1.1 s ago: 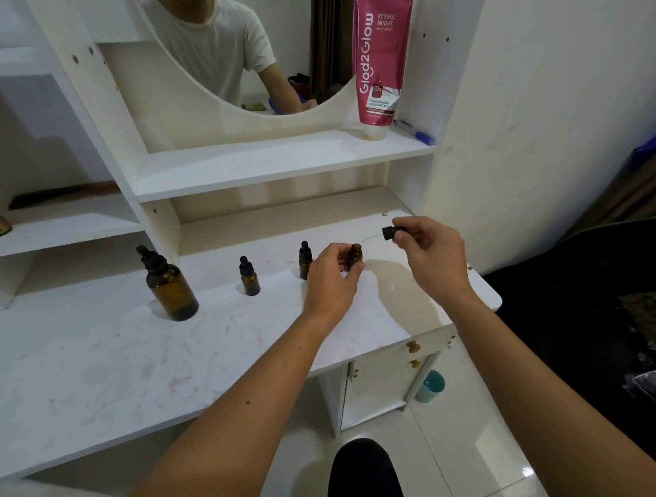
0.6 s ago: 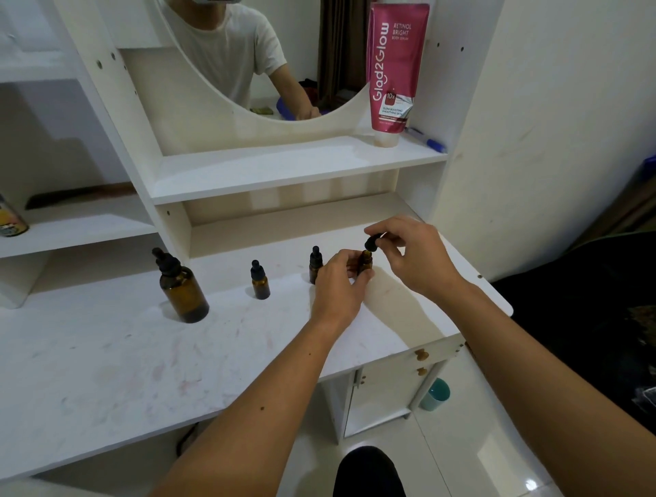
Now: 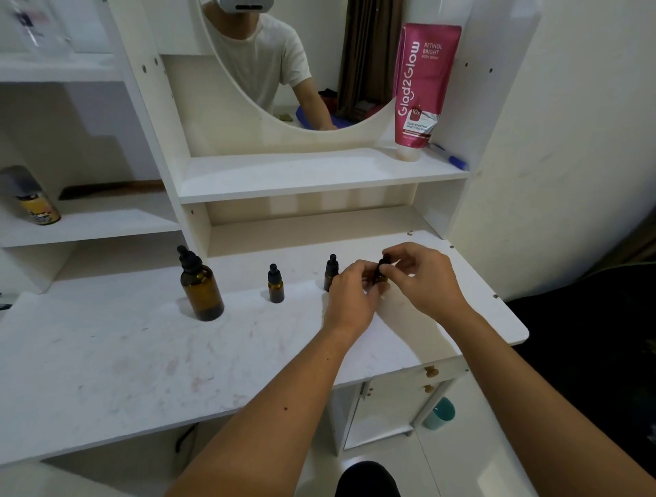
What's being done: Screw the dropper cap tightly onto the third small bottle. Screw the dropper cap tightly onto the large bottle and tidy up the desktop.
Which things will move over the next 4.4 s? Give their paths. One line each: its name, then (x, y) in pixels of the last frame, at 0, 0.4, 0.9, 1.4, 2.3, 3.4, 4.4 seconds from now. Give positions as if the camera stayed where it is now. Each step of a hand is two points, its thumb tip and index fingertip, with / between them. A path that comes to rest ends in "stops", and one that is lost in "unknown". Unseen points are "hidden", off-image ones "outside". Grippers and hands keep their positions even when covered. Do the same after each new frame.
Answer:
small black dropper cap: (384, 263) (384, 262) (384, 263) (383, 261) hidden (364, 269) (364, 269)
left hand: (382, 280)/(379, 268) (380, 281)/(379, 269) (378, 280)/(379, 270) (378, 279)/(377, 269) (321, 324)/(308, 297) (203, 308)/(193, 287) (205, 308)/(192, 287)
right hand: (384, 266)/(384, 254) (382, 261)/(385, 253) (380, 264)/(387, 258) (379, 263)/(383, 260) (339, 268)/(351, 246) (185, 260)/(188, 237) (189, 265)/(200, 251)

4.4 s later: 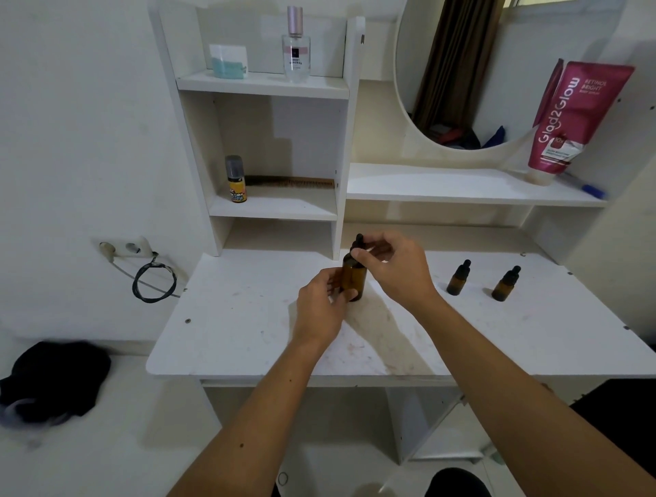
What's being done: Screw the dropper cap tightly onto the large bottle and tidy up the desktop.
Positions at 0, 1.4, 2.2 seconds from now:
left hand: (354, 289)/(342, 269) (352, 289)/(342, 269) (354, 305)/(337, 272)
right hand: (357, 249)/(363, 239) (357, 248)/(359, 241) (358, 293)/(367, 267)

